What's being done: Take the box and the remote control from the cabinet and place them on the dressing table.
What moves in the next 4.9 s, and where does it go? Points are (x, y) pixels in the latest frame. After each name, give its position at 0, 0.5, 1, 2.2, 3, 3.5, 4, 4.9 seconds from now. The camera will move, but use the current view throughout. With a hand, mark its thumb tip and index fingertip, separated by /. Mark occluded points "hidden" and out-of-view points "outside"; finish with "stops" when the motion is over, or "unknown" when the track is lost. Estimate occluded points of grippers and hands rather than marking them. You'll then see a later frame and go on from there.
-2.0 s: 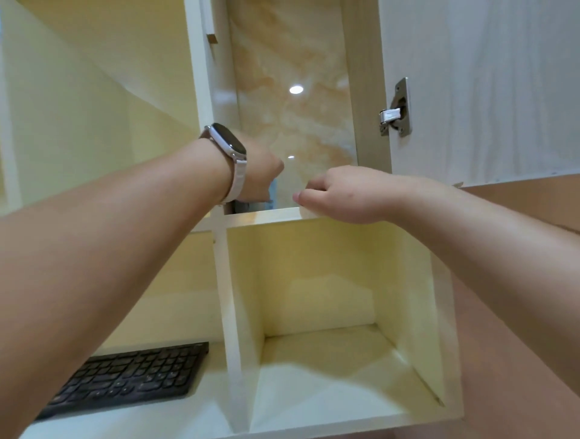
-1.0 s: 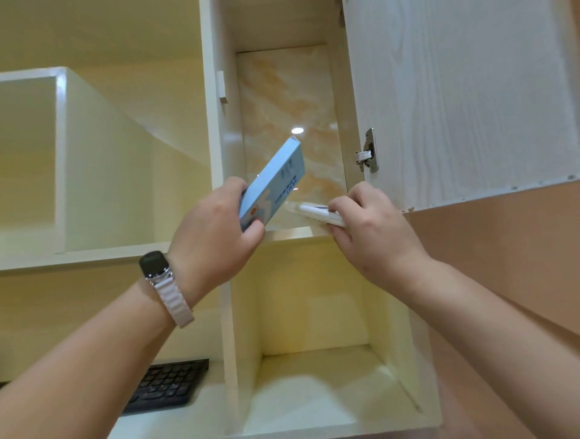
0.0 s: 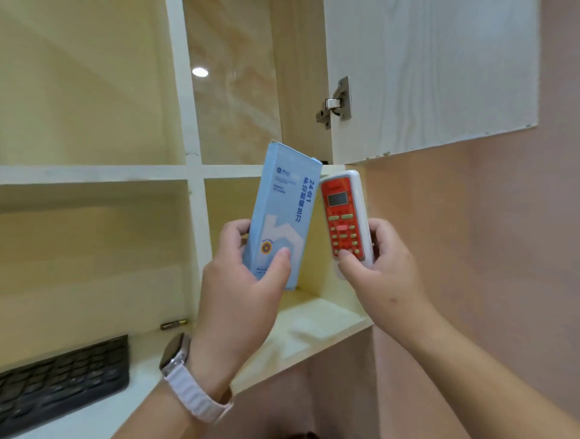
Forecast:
light blue box: (282, 215) (347, 350) hidden hidden hidden hidden hidden hidden
red and white remote control: (346, 222) (448, 398) hidden hidden hidden hidden hidden hidden
left hand: (287, 250)/(269, 234) (355, 393)/(334, 363) unknown
right hand: (343, 251)/(344, 235) (446, 423)/(450, 399) unknown

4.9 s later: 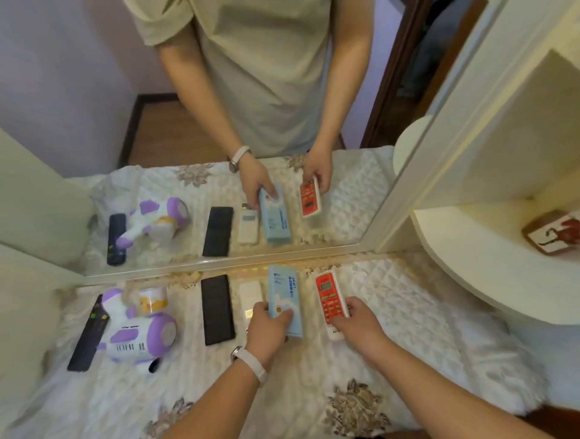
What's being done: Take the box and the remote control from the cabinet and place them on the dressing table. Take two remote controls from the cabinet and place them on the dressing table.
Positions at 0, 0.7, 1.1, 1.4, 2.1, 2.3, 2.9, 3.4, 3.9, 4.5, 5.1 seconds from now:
red and white remote control: (332, 303) (324, 294) (326, 292) (326, 292) hidden hidden hidden hidden hidden hidden hidden
left hand: (289, 310)/(277, 306) (297, 331)/(287, 307) (283, 324)/(264, 303) (241, 421)/(218, 398) unknown
right hand: (329, 319)/(333, 307) (326, 307)/(328, 298) (311, 296)/(308, 282) (266, 358)/(255, 332) outside unknown

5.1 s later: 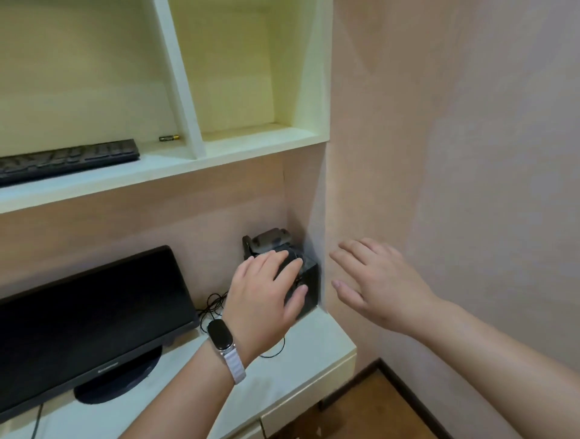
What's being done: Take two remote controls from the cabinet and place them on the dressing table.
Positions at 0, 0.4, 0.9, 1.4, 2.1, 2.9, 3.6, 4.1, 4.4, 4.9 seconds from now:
white power bank: hidden outside outside hidden hidden outside outside outside outside (251, 34)
black remote with open battery slot: hidden outside outside outside outside outside outside outside outside (313, 1)
left hand: (300, 287)/(294, 264) (309, 199)/(299, 181) (282, 51)/(266, 31) outside outside outside outside outside outside (255, 37)/(250, 40)
right hand: (338, 280)/(339, 257) (338, 187)/(333, 170) (316, 51)/(308, 30) outside (255, 3)/outside outside outside outside outside (314, 40)/(314, 47)

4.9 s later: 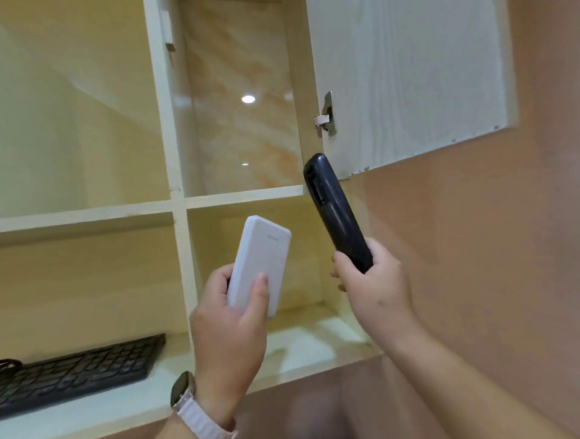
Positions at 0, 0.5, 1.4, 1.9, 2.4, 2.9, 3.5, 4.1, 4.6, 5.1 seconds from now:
white power bank: (259, 266) (265, 374) hidden hidden hidden hidden hidden hidden hidden hidden
black remote with open battery slot: (338, 215) (389, 336) hidden hidden hidden hidden hidden hidden hidden hidden
left hand: (260, 274)/(254, 276) (288, 375)/(276, 374) unknown
right hand: (339, 255)/(341, 261) (357, 393)/(357, 377) unknown

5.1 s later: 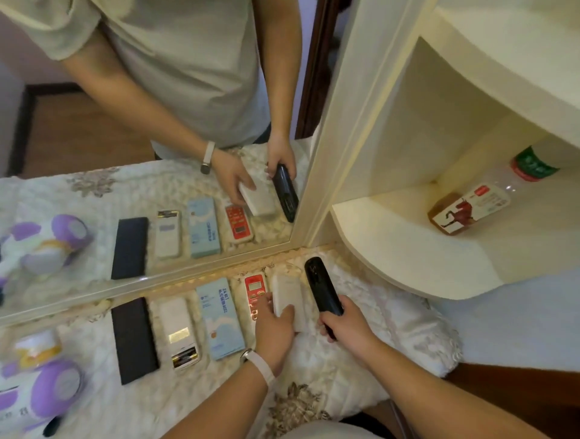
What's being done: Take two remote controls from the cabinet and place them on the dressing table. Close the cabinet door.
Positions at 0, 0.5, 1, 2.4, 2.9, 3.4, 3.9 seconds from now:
white power bank: (288, 303) (292, 289) (297, 296) hidden hidden hidden hidden
black remote with open battery slot: (324, 295) (315, 282) (320, 287) hidden hidden hidden hidden
left hand: (289, 306)/(278, 292) (295, 310)/(286, 288) (293, 317)/(272, 297) unknown
right hand: (323, 319)/(323, 304) (319, 304)/(319, 289) (316, 299)/(312, 282) unknown

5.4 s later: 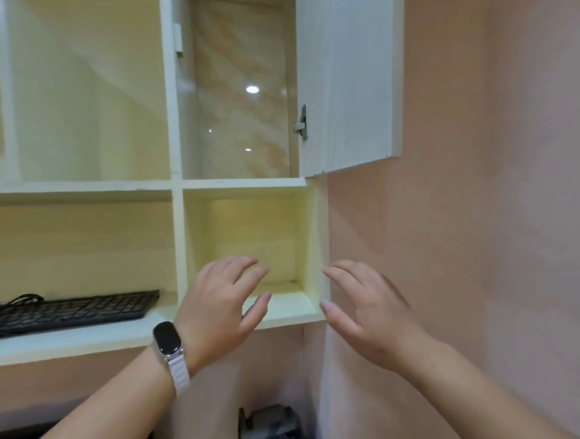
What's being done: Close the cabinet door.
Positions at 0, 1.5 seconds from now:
pale wooden cabinet door: (349, 77) (252, 62)
left hand: (264, 293)/(260, 272) (212, 234)/(231, 209)
right hand: (324, 301)/(325, 274) (245, 206)/(252, 154)

